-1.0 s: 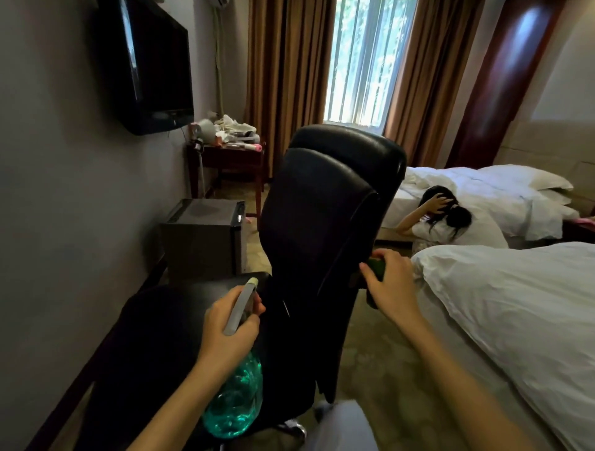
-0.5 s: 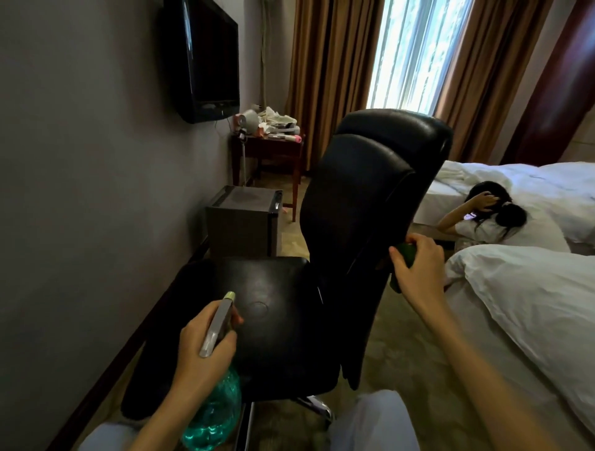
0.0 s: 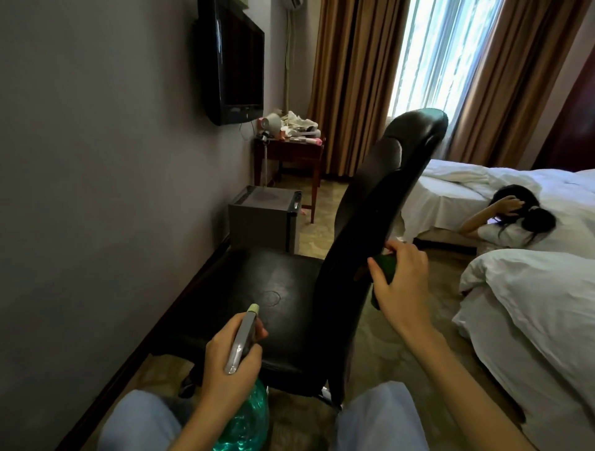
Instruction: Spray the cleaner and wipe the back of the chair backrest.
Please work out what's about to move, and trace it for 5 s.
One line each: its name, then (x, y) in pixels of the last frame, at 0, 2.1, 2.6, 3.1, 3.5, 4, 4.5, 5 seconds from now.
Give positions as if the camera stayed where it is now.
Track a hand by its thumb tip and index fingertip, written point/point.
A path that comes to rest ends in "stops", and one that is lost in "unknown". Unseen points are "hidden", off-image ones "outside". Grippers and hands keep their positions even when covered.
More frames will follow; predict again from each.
green spray bottle: (244, 402) hidden hidden (83, 420) (106, 320) (133, 304) (143, 316) (154, 331)
dark green cleaning cloth: (384, 271) (471, 288) (395, 282) (231, 160) (155, 88) (173, 139) (222, 224) (178, 136)
black swivel office chair: (344, 274) (297, 262) (286, 242) stops
right hand: (369, 259)/(381, 245) (456, 261)/(457, 241) (373, 263)/(374, 247) (206, 135)/(208, 125) (134, 71)/(139, 60) (155, 130)/(157, 121) (212, 234)/(204, 212) (174, 140)/(165, 122)

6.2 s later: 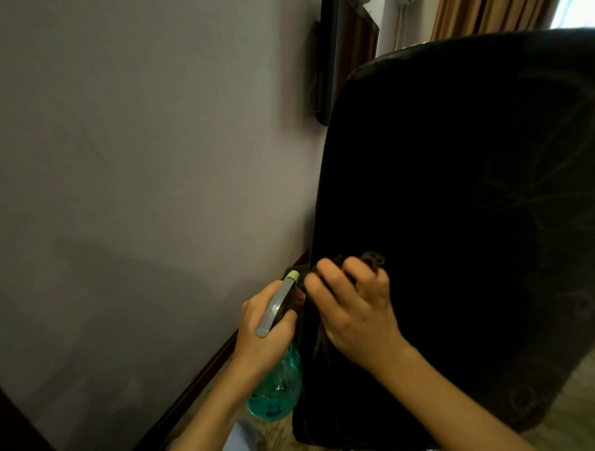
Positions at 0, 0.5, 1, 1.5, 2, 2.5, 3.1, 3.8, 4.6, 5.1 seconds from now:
green spray bottle: (277, 366) (276, 383) (273, 389) (275, 390) (257, 384) (263, 340) (265, 333) (306, 303) (343, 304) (326, 319)
dark green cleaning cloth: (358, 265) (350, 170) (338, 309) (377, 225) (354, 291) (426, 120) (400, 143) (590, 25) (457, 176) (490, 165)
left hand: (293, 307)/(301, 304) (290, 325)/(300, 320) (293, 322)/(298, 321) (290, 334)/(300, 327) (272, 317)/(283, 308) (280, 262)/(289, 240) (293, 249)/(295, 238) (318, 224)/(316, 223) (368, 225)/(358, 221) (358, 233)/(350, 236)
right hand: (321, 292)/(313, 270) (339, 173)/(334, 154) (308, 339)/(297, 315) (355, 226)/(359, 210) (340, 309)/(326, 284) (388, 137)/(403, 105) (361, 167)/(364, 125) (576, 15)/(575, 3) (448, 190)/(460, 157) (479, 176)/(488, 131)

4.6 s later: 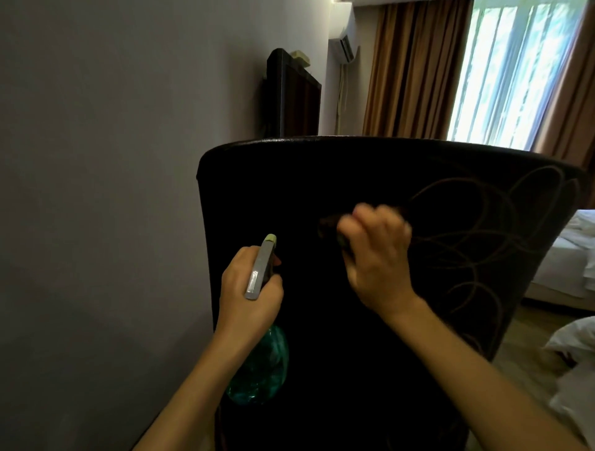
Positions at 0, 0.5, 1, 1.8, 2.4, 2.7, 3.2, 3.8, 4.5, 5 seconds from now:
green spray bottle: (258, 342) (245, 357) (261, 349) (298, 337) (316, 346) (309, 341) (295, 341) (284, 357) (278, 357) (285, 348)
dark green cleaning cloth: (344, 231) (348, 229) (346, 249) (373, 137) (584, 136) (449, 159) (401, 261) (388, 265) (453, 165) (368, 336)
left hand: (277, 273)/(274, 267) (273, 278)/(268, 281) (278, 284)/(280, 279) (314, 263)/(300, 260) (339, 273)/(325, 270) (330, 272)/(319, 269) (308, 270)/(307, 265) (298, 293)/(294, 287) (295, 286)/(292, 279) (299, 280)/(294, 268)
right hand: (340, 240)/(344, 216) (343, 236)/(343, 206) (337, 267)/(338, 240) (379, 139)/(373, 124) (583, 132)/(578, 118) (442, 164)/(446, 143) (400, 267)/(400, 249) (380, 274)/(386, 253) (446, 162)/(460, 147) (347, 362)/(338, 340)

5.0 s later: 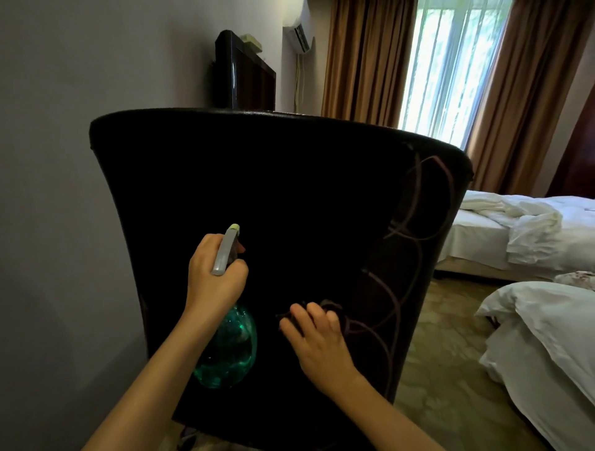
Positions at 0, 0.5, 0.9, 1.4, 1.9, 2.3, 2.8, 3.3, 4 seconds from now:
green spray bottle: (228, 327) (243, 320) (249, 309) (244, 310) (237, 308) (229, 310) (231, 309) (224, 324) (221, 371)
dark green cleaning cloth: (314, 312) (345, 103) (445, 186) (392, 137) (365, 296) (406, 166) (375, 311) (348, 230) (383, 199)
left hand: (240, 259)/(237, 249) (259, 245)/(257, 240) (262, 238)/(256, 234) (256, 240)/(260, 234) (245, 239)/(248, 233) (240, 239)/(243, 233) (249, 240)/(245, 233) (241, 255)/(235, 252) (254, 298)/(250, 292)
right hand: (295, 338)/(286, 317) (340, 94)/(338, 74) (437, 184)/(438, 169) (391, 119)/(392, 108) (354, 309)/(347, 290) (395, 164)/(396, 153) (360, 327)/(354, 306) (330, 242)/(333, 226) (371, 198)/(375, 187)

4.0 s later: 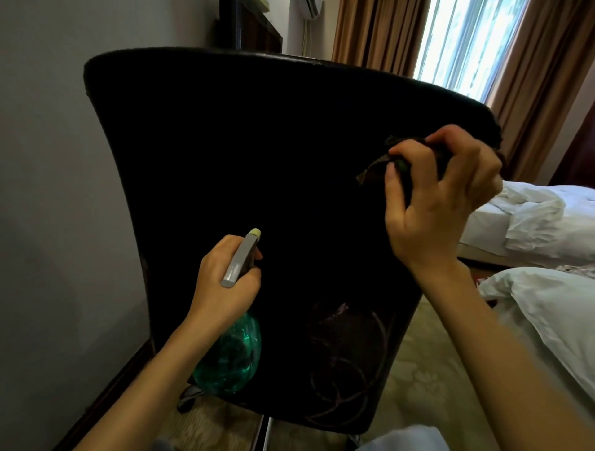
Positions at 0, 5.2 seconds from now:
dark green cleaning cloth: (409, 160) (328, 308)
right hand: (396, 159)/(401, 147) (322, 304)/(318, 295)

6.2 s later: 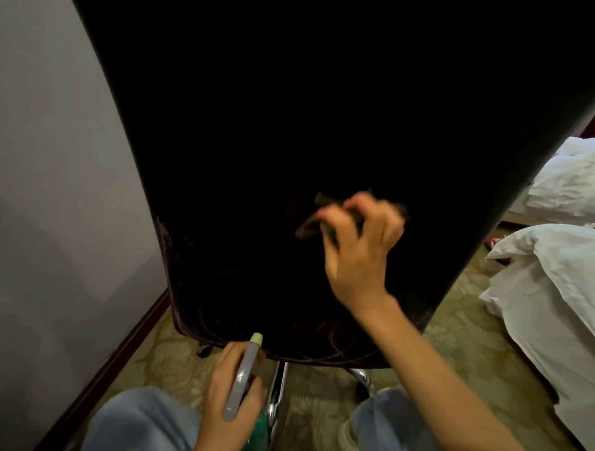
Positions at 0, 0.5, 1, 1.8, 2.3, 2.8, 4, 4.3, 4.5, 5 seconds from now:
green spray bottle: (247, 402) (242, 397) (278, 382) (303, 330) (270, 320) (265, 324) (238, 314) (242, 315) (244, 319) (233, 364)
dark green cleaning cloth: (349, 216) (315, 291) (456, 234) (432, 295) (388, 348) (426, 281) (361, 372) (351, 385) (336, 388) (343, 296)
left hand: (257, 369)/(267, 353) (251, 367)/(260, 352) (294, 333)/(302, 323) (312, 278)/(324, 279) (282, 274)/(292, 275) (279, 273)/(289, 274) (262, 269)/(268, 253) (265, 269)/(267, 252) (263, 271)/(265, 268) (252, 317)/(260, 309)
right hand: (329, 218)/(328, 207) (303, 311)/(289, 295) (447, 226)/(451, 217) (415, 292)/(418, 284) (372, 350)/(367, 340) (407, 273)/(409, 267) unknown

